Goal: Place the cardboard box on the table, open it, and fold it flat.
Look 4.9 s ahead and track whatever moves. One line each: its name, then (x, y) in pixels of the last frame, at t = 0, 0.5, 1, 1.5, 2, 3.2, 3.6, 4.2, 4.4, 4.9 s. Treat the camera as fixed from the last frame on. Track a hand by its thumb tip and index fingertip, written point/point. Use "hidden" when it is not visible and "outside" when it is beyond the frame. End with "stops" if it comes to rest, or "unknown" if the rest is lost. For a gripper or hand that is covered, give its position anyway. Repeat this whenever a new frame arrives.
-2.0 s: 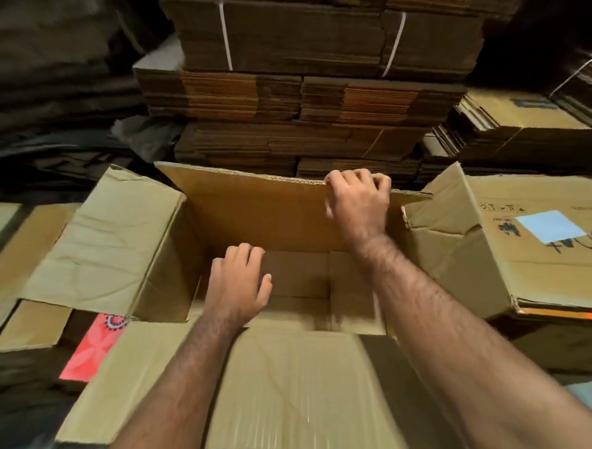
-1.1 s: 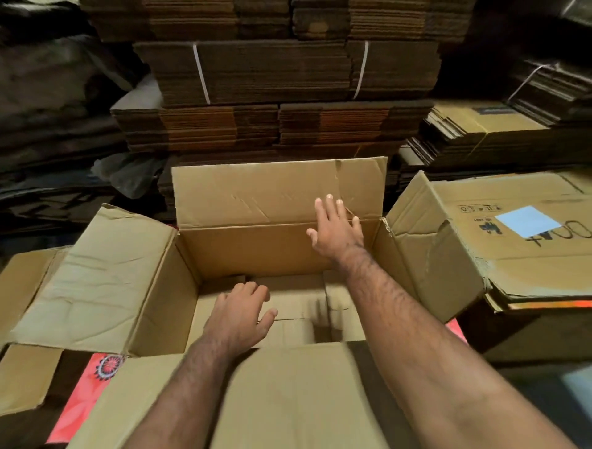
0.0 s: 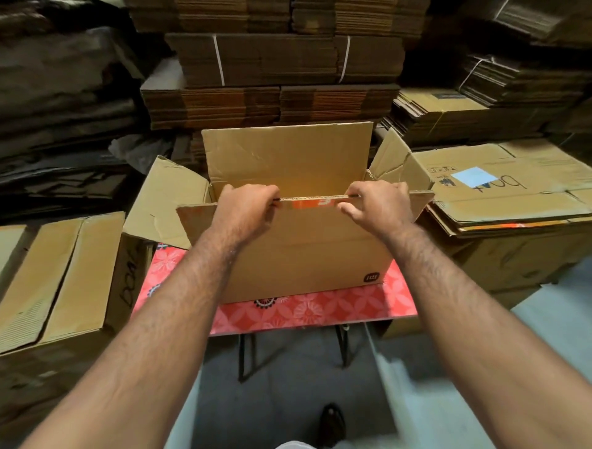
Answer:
Mi cardboard box with orange tape: (296, 227) (300, 217) (298, 210) (299, 196) (303, 215) (303, 222) (303, 224) (306, 216) (303, 216) (309, 224)
left hand: (275, 206)/(277, 199) (231, 229)/(206, 206) (235, 254)/(201, 233) (233, 192)/(201, 169) (244, 179)/(225, 170) (287, 281)/(288, 212) (278, 214)/(266, 202) (283, 190)/(277, 176) (280, 191)/(274, 179) (282, 197)/(276, 183)
right hand: (338, 202)/(348, 196) (358, 239)/(409, 206) (360, 241)/(399, 210) (356, 190)/(388, 158) (345, 175)/(366, 164) (331, 278)/(326, 209) (340, 211)/(342, 189) (324, 183)/(327, 166) (323, 191)/(329, 172) (433, 243)/(435, 220)

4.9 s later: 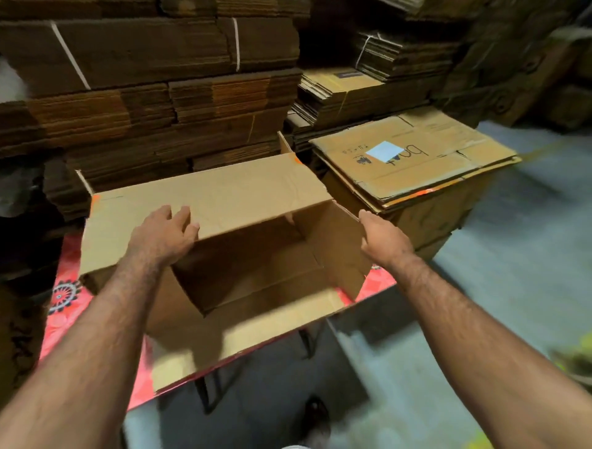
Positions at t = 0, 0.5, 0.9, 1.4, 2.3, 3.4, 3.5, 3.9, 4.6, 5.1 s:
Mi cardboard box with orange tape: (236, 245) (242, 239) (243, 231) (245, 231) (135, 290) (156, 284) (160, 283) (162, 283) (142, 247) (308, 132)
left hand: (196, 221)/(185, 205) (207, 215)/(193, 196) (196, 243)/(103, 214) (117, 303)/(115, 294) (1, 418)/outside (110, 388)/(106, 399) (116, 385)/(111, 393) (108, 370)/(111, 381) (98, 289)/(87, 292) (247, 168)/(258, 174)
right hand: (365, 234)/(362, 210) (264, 191)/(266, 169) (213, 195)/(212, 168) (216, 191)/(219, 168) (117, 321)/(113, 318) (252, 324)/(278, 322) (257, 321)/(279, 323) (256, 321)/(267, 324) (250, 244)/(261, 236) (395, 145)/(399, 144)

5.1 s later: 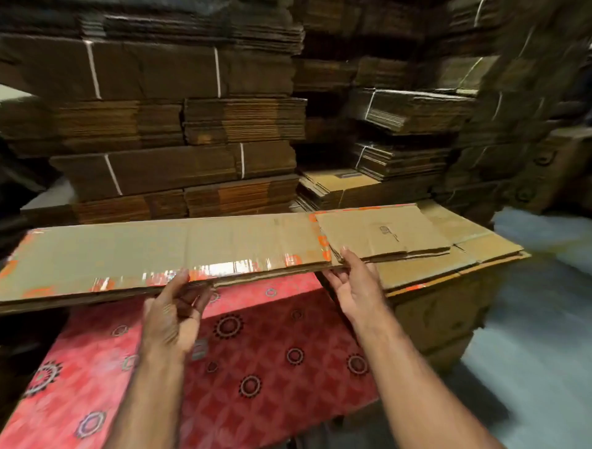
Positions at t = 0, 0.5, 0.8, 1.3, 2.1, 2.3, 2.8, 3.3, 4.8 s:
Mi cardboard box with orange tape: (231, 248) (354, 220) (385, 208) (405, 246) (402, 247) (406, 248) (411, 245) (381, 244) (381, 244)
left hand: (191, 273)/(190, 281) (335, 224)/(331, 227) (385, 210)/(374, 212) (413, 264)/(402, 273) (407, 275)/(401, 285) (410, 275)/(416, 285) (417, 263)/(404, 258) (324, 321)/(305, 321) outside
right hand: (338, 252)/(347, 250) (449, 227)/(456, 228) (484, 209)/(487, 210) (485, 250)/(486, 251) (478, 256)/(503, 250) (482, 255)/(502, 250) (457, 247)/(457, 240) (350, 287)/(341, 282) outside

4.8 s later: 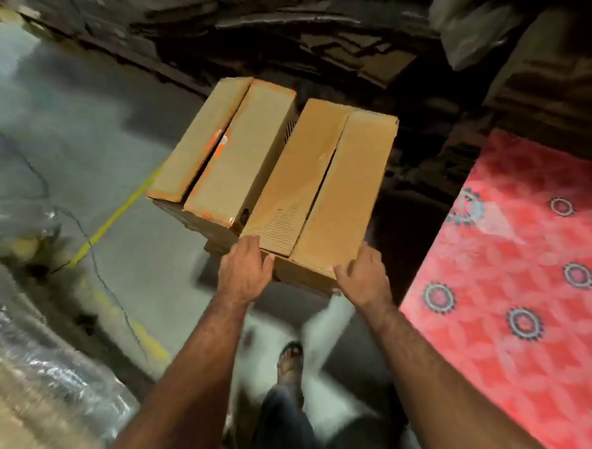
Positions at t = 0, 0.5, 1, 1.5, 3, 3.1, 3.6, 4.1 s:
brown boAt cardboard box: (322, 190) (323, 188) (328, 141) (556, 135) outside outside outside outside
left hand: (269, 254)/(256, 240) (257, 229)/(249, 227) (242, 178)/(223, 178) (443, 236)/(388, 211) outside outside outside outside
right hand: (335, 264)/(361, 248) (323, 252)/(346, 262) (352, 210)/(383, 220) outside outside unknown

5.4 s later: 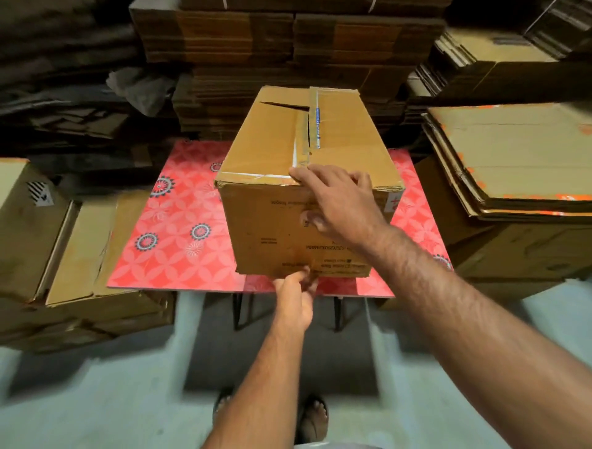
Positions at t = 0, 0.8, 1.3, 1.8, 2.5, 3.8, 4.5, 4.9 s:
brown boAt cardboard box: (305, 176) (303, 171) (305, 172) (285, 159) (301, 174) (318, 180) (333, 175) (315, 179)
left hand: (308, 276)/(294, 263) (233, 175)/(222, 174) (267, 154)/(245, 151) (277, 104)/(244, 101) (296, 143)/(287, 121) (256, 170)/(223, 159) (223, 130)/(216, 126) (131, 149)/(113, 125)
right hand: (305, 213)/(296, 166) (324, 165)/(339, 152) (341, 156)/(368, 153) (326, 172)/(330, 164) (282, 179)/(294, 180) (278, 149)/(291, 147) (285, 127)/(297, 141) (282, 150)/(293, 147)

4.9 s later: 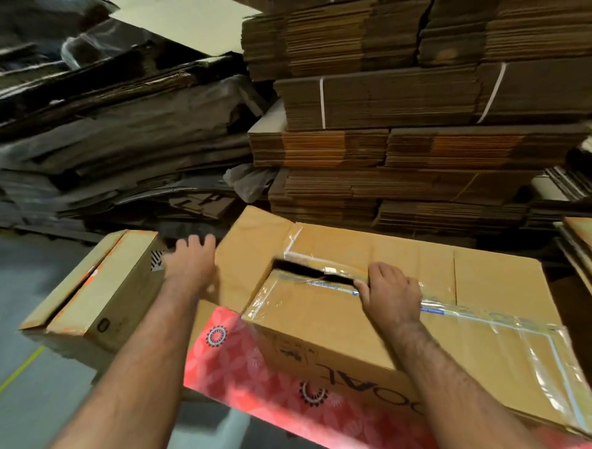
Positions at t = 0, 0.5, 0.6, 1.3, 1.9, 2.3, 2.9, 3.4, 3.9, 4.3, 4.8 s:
brown boAt cardboard box: (398, 324) (364, 324) (358, 326) (342, 329) (351, 333) (368, 332) (385, 338) (385, 316) (391, 319) (392, 325) (383, 364)
left hand: (216, 269)/(207, 245) (249, 250)/(254, 264) (250, 245)/(259, 262) (274, 346)/(279, 321) (364, 335)/(356, 316) (375, 324)/(362, 298) (375, 324)/(362, 285) (377, 319)/(362, 279) (374, 312)/(362, 277) (372, 312)/(363, 285) outside/(343, 358)
right hand: (360, 279)/(374, 274) (366, 263)/(376, 275) (366, 252)/(378, 262) (347, 373)/(357, 356) (388, 339)/(440, 329) (540, 373)/outside (393, 330)/(411, 302) (407, 244)/(430, 212) (401, 252)/(420, 229) (403, 297)/(425, 268) outside/(426, 401)

